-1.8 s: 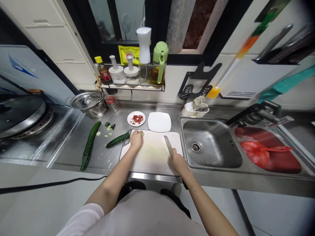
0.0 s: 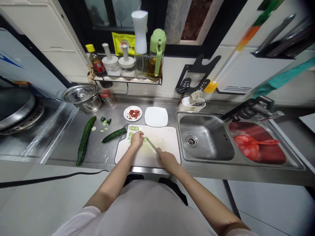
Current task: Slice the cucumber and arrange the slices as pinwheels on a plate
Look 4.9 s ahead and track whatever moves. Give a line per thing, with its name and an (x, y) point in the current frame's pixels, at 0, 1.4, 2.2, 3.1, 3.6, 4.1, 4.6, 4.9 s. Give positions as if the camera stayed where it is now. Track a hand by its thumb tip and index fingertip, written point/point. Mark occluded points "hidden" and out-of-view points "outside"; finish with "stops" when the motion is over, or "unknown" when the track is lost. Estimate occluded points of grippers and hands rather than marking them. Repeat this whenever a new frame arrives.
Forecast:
kitchen knife with black handle: (155, 148) (154, 148) (155, 149) (169, 141) (169, 141) stops
round cucumber slice: (146, 139) (146, 139) (145, 139) (147, 139) (136, 147) (129, 141) hidden hidden
left hand: (142, 137)/(143, 135) (142, 137)/(143, 135) (142, 137)/(143, 135) (145, 139)/(146, 138) (134, 146)/(135, 144) (126, 142)/(127, 140) (133, 136)/(133, 133) (137, 130)/(137, 126)
right hand: (162, 156)/(159, 152) (161, 154)/(157, 150) (164, 157)/(160, 153) (172, 148)/(172, 143) stops

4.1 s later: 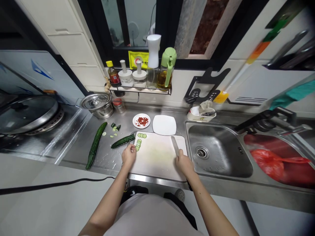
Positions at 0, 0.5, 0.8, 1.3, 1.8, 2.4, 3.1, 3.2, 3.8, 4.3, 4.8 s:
kitchen knife with black handle: (177, 151) (176, 150) (176, 149) (176, 149) (176, 149) (165, 157) (163, 157) stops
round cucumber slice: (145, 136) (145, 136) (145, 135) (146, 136) (155, 146) stops
left hand: (134, 149)/(135, 147) (140, 144)/(141, 140) (144, 137)/(145, 134) (145, 137)/(145, 136) (153, 146)/(155, 145) (150, 145)/(151, 142) stops
right hand: (179, 157)/(179, 154) (179, 157)/(178, 154) (179, 158)/(178, 154) (179, 158)/(178, 154) (179, 158)/(178, 154) (171, 165)/(168, 160) (170, 166)/(166, 162) (170, 166)/(166, 162) (169, 166)/(166, 162) (168, 164)/(164, 160) (168, 164)/(164, 160)

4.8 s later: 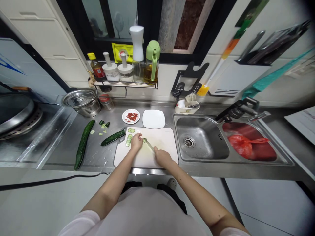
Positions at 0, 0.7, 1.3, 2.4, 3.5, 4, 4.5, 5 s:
kitchen knife with black handle: (152, 148) (157, 152) (166, 142) (165, 142) (164, 141) (165, 142) (163, 143) (154, 151)
round cucumber slice: (145, 140) (145, 139) (145, 142) hidden hidden (126, 147) stops
round cucumber slice: (132, 130) (132, 130) (132, 130) (133, 131) (137, 132) (144, 141) stops
left hand: (141, 138)/(142, 136) (144, 139)/(143, 136) (142, 142)/(143, 141) (133, 133)/(132, 128) (135, 133)/(136, 132) (144, 141)/(143, 143) (143, 144)/(143, 141) (144, 143)/(143, 140)
right hand: (159, 154)/(155, 151) (164, 159)/(161, 155) (168, 149)/(168, 146) (167, 149)/(167, 146) (167, 149)/(166, 146) (167, 149)/(166, 146) (167, 150)/(166, 146) (160, 158)/(158, 155)

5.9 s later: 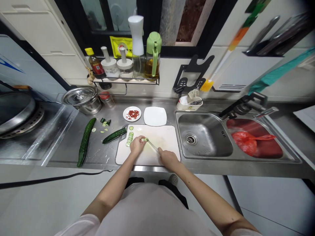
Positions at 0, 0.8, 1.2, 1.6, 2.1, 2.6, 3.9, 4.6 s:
kitchen knife with black handle: (155, 148) (154, 147) (154, 147) (157, 149) (168, 141) (169, 139) stops
round cucumber slice: (146, 139) (146, 139) (146, 139) (146, 140) (147, 139) (136, 145) (128, 147) (128, 147)
round cucumber slice: (131, 128) (131, 128) (131, 128) (131, 128) (131, 128) (131, 128) hidden (147, 140)
left hand: (145, 141)/(144, 138) (145, 140)/(145, 138) (144, 140)/(144, 138) (144, 140)/(144, 138) (145, 141)/(144, 139) (134, 144)/(134, 144) (131, 125)/(133, 125) (146, 135)/(146, 134)
right hand: (163, 155)/(160, 152) (161, 153)/(158, 150) (161, 153)/(158, 150) (165, 158)/(161, 154) (173, 148)/(171, 143) (172, 145)/(172, 142) stops

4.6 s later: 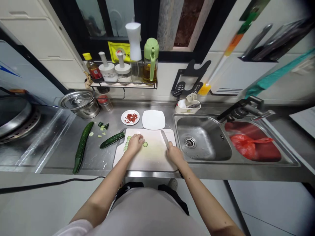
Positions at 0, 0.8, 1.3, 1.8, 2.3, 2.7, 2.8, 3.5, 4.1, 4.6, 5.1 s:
kitchen knife with black handle: (167, 142) (155, 153) (154, 152) (154, 151) (153, 152) (153, 153) (153, 153) (156, 156) (158, 157) (167, 154) (171, 146)
round cucumber slice: (145, 144) (145, 144) (145, 144) (145, 143) (145, 144) (145, 144) (145, 143) (145, 145) (146, 144) (145, 144) (130, 151)
left hand: (144, 140)/(144, 138) (145, 145)/(145, 143) (145, 145)/(145, 143) (145, 145)/(145, 143) (145, 145)/(145, 143) (145, 145)/(144, 143) (145, 145)/(144, 143) (145, 145)/(144, 143) (145, 145)/(144, 143) (145, 145)/(145, 143) (131, 150)/(130, 149)
right hand: (170, 150)/(169, 146) (162, 161)/(159, 157) (162, 161)/(159, 157) (162, 160)/(158, 156) (161, 159)/(157, 156) (161, 159)/(157, 156) (161, 159)/(157, 156) (165, 164)/(160, 159) (165, 166)/(163, 161) (171, 153)/(170, 149) (174, 147)/(176, 143)

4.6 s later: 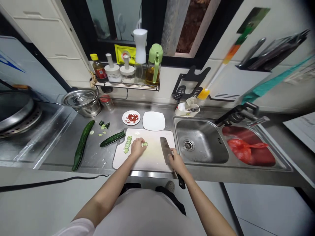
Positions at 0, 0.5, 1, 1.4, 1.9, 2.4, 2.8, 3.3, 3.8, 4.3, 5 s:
kitchen knife with black handle: (167, 153) (171, 147) (171, 145) (171, 142) stops
white square plate: (154, 121) (154, 121) (154, 121) (154, 121) (155, 121) (155, 123) (151, 142) stops
round cucumber slice: (145, 144) (131, 150) (125, 150) hidden hidden hidden (125, 152) (125, 152) (123, 154) (121, 155) (144, 146)
left hand: (145, 145)/(145, 143) (131, 149)/(130, 148) (128, 148)/(128, 145) (141, 131)/(139, 128) (145, 127)/(145, 124) (143, 129)/(144, 127) (138, 149)/(138, 145) (137, 152)/(137, 148) (130, 154)/(127, 150) (125, 154)/(122, 152) (145, 146)/(141, 144)
right hand: (170, 154)/(169, 150) (174, 148)/(175, 144) (173, 147)/(175, 145) (172, 139)/(174, 137) (166, 124)/(166, 124) (167, 128)/(166, 126) (165, 148)/(163, 145) (163, 150)/(162, 146) (163, 149)/(166, 143) (163, 151)/(164, 145) (146, 144)/(145, 145)

